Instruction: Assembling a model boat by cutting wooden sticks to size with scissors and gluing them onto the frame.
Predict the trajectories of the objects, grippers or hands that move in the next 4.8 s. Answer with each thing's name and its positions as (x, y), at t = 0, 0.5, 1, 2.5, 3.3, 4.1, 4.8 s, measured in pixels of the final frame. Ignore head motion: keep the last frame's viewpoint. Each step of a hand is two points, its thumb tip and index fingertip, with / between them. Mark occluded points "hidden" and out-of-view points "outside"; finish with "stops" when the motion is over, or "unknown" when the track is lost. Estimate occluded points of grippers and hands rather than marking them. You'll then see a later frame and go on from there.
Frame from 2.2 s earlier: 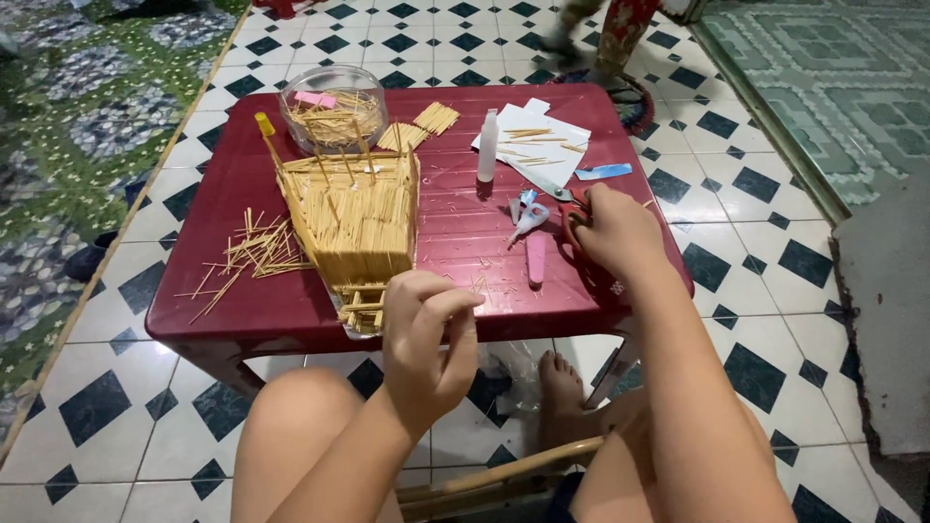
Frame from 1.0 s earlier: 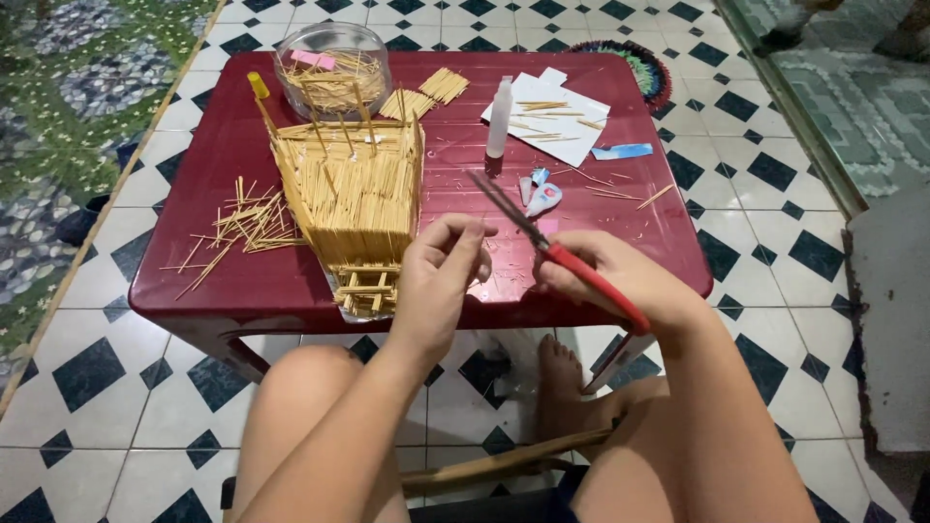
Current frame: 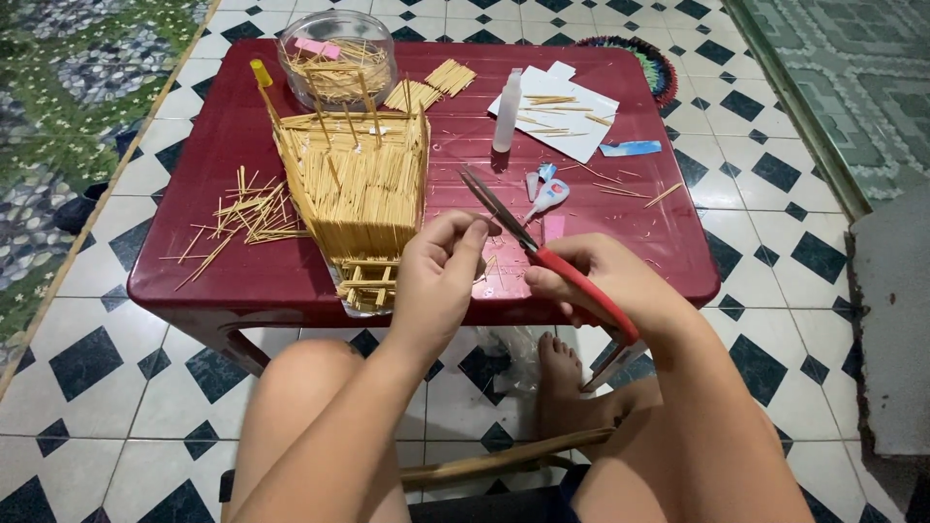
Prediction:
red-handled scissors: (533, 248) (532, 245) (543, 238) (500, 254) (550, 212) (665, 141) (654, 150)
thin wooden toothpick: (491, 216) (505, 220) (467, 227) (440, 211) (432, 210) hidden hidden
left hand: (482, 225)/(497, 232) (495, 225)/(508, 230) (450, 215)/(452, 210) (454, 208)/(446, 209) (438, 210)/(432, 214) (202, 190)/(189, 185) (146, 203)/(161, 194)
right hand: (517, 278)/(548, 299) (523, 268)/(544, 288) (559, 239)/(516, 290) (492, 261)/(482, 289) (538, 213)/(522, 260) (634, 152)/(651, 186) (649, 176)/(658, 186)

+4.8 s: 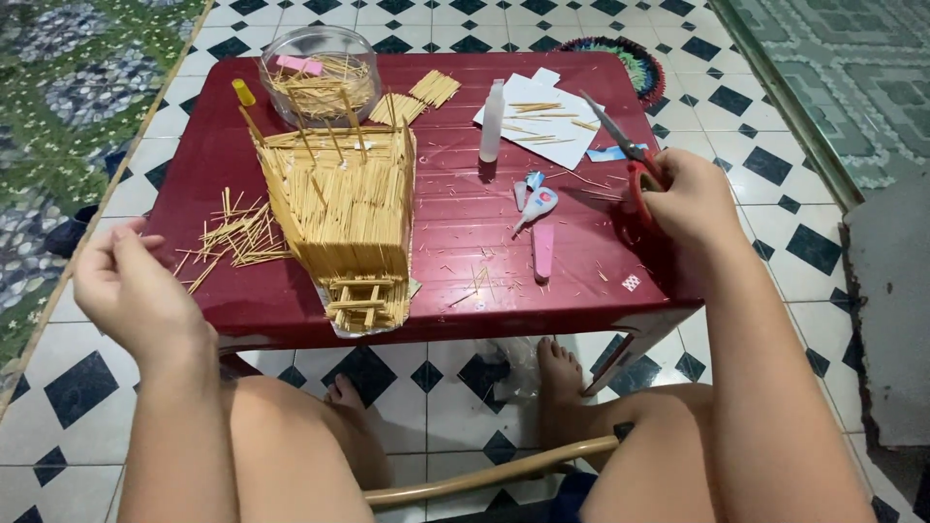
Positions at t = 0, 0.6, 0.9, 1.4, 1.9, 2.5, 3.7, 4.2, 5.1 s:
red-handled scissors: (639, 157) (618, 160) (633, 145) (532, 221) (514, 266) (514, 273) (516, 295) (510, 301) (621, 191)
thin wooden toothpick: hidden hidden hidden (480, 248) (465, 240) (472, 242) (453, 246) (454, 247) (391, 260)
left hand: (124, 235)/(140, 225) (95, 263)/(121, 247) (417, 317)/(440, 325) (489, 257)/(501, 256) (462, 254)/(482, 259) (465, 252)/(482, 250) (447, 247)/(446, 244) (454, 251)/(451, 248) (399, 263)/(394, 262)
right hand: (635, 183)/(645, 193) (624, 189)/(637, 189) (585, 190)/(597, 192) (490, 266)/(509, 257) (495, 300)/(509, 296) (493, 304)/(523, 309) (507, 300)/(488, 341) (494, 309)/(492, 347) (589, 205)/(598, 230)

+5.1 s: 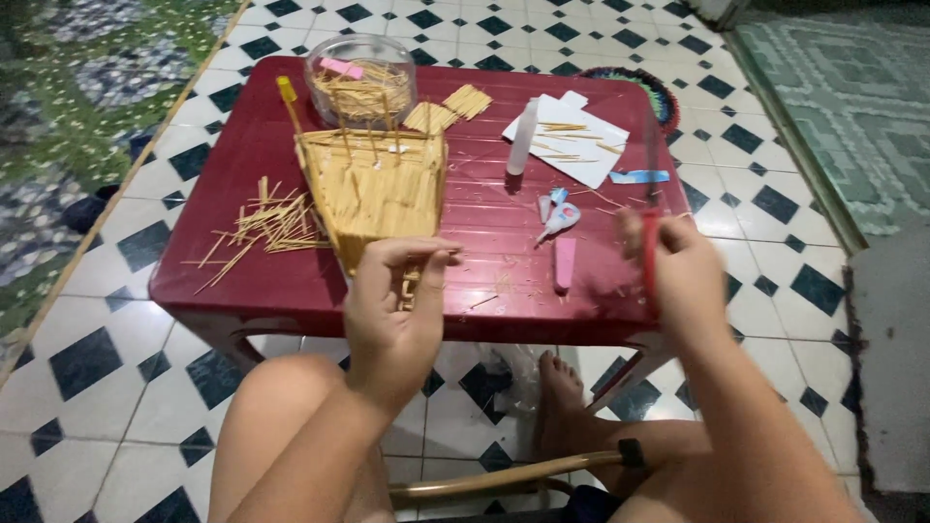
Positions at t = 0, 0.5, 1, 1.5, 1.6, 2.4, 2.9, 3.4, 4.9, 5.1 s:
red-handled scissors: (651, 211) (744, 184) (718, 192) (678, 192) (676, 192) (655, 195) (584, 236) (602, 230) (623, 209) (646, 199)
thin wooden toothpick: (440, 253) (197, 201) hidden hidden hidden hidden hidden hidden hidden hidden
thin wooden toothpick: hidden hidden hidden hidden hidden hidden (537, 264) (551, 276) (532, 274) (520, 271)
pale wooden stick: (677, 222) (677, 222) (677, 222) hidden hidden hidden (548, 245) hidden hidden hidden
left hand: (448, 256)/(442, 255) (188, 203)/(201, 205) (256, 215)/(261, 208) (238, 205)/(241, 194) (233, 206)/(238, 194) (572, 312)/(577, 285) (531, 260)/(534, 251) (550, 282)/(553, 270) (522, 264)/(526, 259) (509, 257)/(513, 253)
right hand: (620, 221)/(625, 246) (711, 194)/(713, 226) (686, 212)/(718, 236) (684, 219)/(692, 235) (675, 217)/(683, 236) (605, 238)/(621, 234) (534, 270)/(554, 262) (545, 258)/(570, 250) (572, 237)/(593, 242) (595, 222)/(612, 228)

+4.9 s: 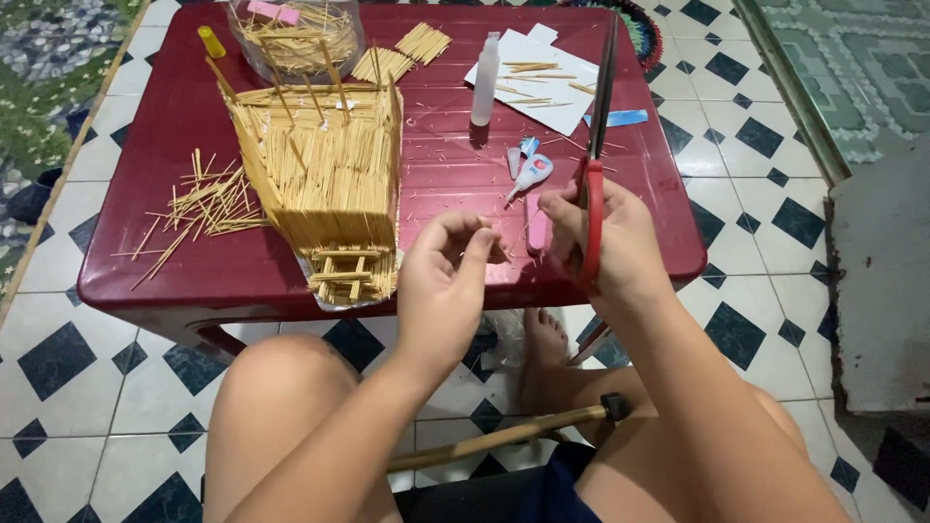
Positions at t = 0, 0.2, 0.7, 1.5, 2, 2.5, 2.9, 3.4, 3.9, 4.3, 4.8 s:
red-handled scissors: (593, 160) (618, 146) (756, 82) (614, 118) (566, 193) (533, 216) (538, 223) (547, 205) (510, 234) (515, 235) (525, 228)
thin wooden toothpick: (497, 241) (483, 239) hidden hidden (498, 188) (475, 164) (462, 160) (446, 156) (434, 155) (450, 171) (444, 175)
pale wooden stick: hidden hidden (660, 131) (623, 151) (597, 165) stops
left hand: (485, 231)/(489, 225) (469, 224)/(474, 219) (576, 176)/(572, 164) (548, 208)/(554, 194) (486, 184)/(500, 185) (454, 165)/(470, 165) (466, 175)/(480, 170) (444, 160)/(449, 158) (447, 157)/(430, 157) (465, 169)/(449, 172) (470, 168)/(452, 175)
right hand: (538, 196)/(562, 200) (563, 177)/(582, 182) (688, 100)/(701, 116) (556, 156)/(577, 161) (557, 212)/(542, 236) (519, 232)/(527, 270) (523, 244)/(540, 270) (539, 212)/(528, 263) (499, 247)/(486, 287) (497, 250)/(491, 287) (494, 239)/(515, 286)

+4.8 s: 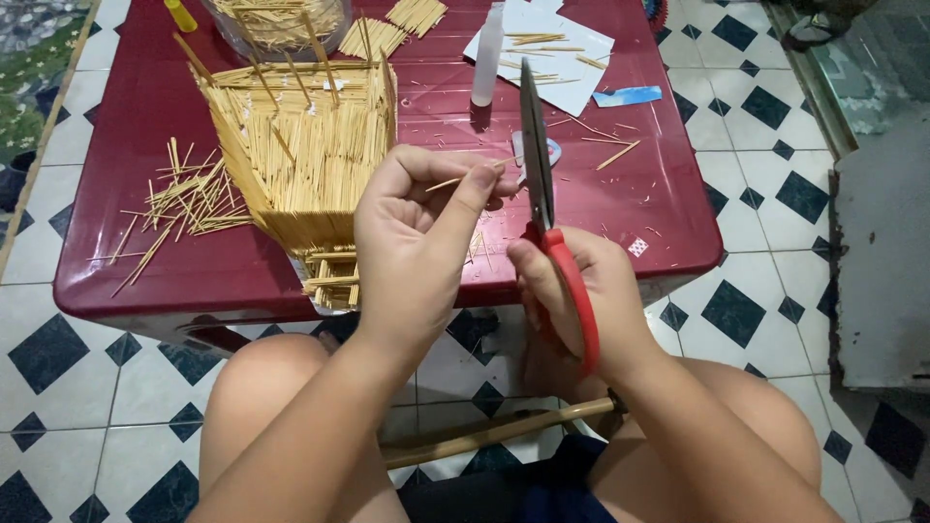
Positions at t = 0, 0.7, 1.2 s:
red-handled scissors: (545, 230) (673, 117) (665, 130)
left hand: (489, 170)/(468, 178) (89, 158)/(92, 145) (76, 161)/(95, 154)
right hand: (510, 242)/(533, 292) (679, 143)/(684, 125) (677, 149)/(679, 125)

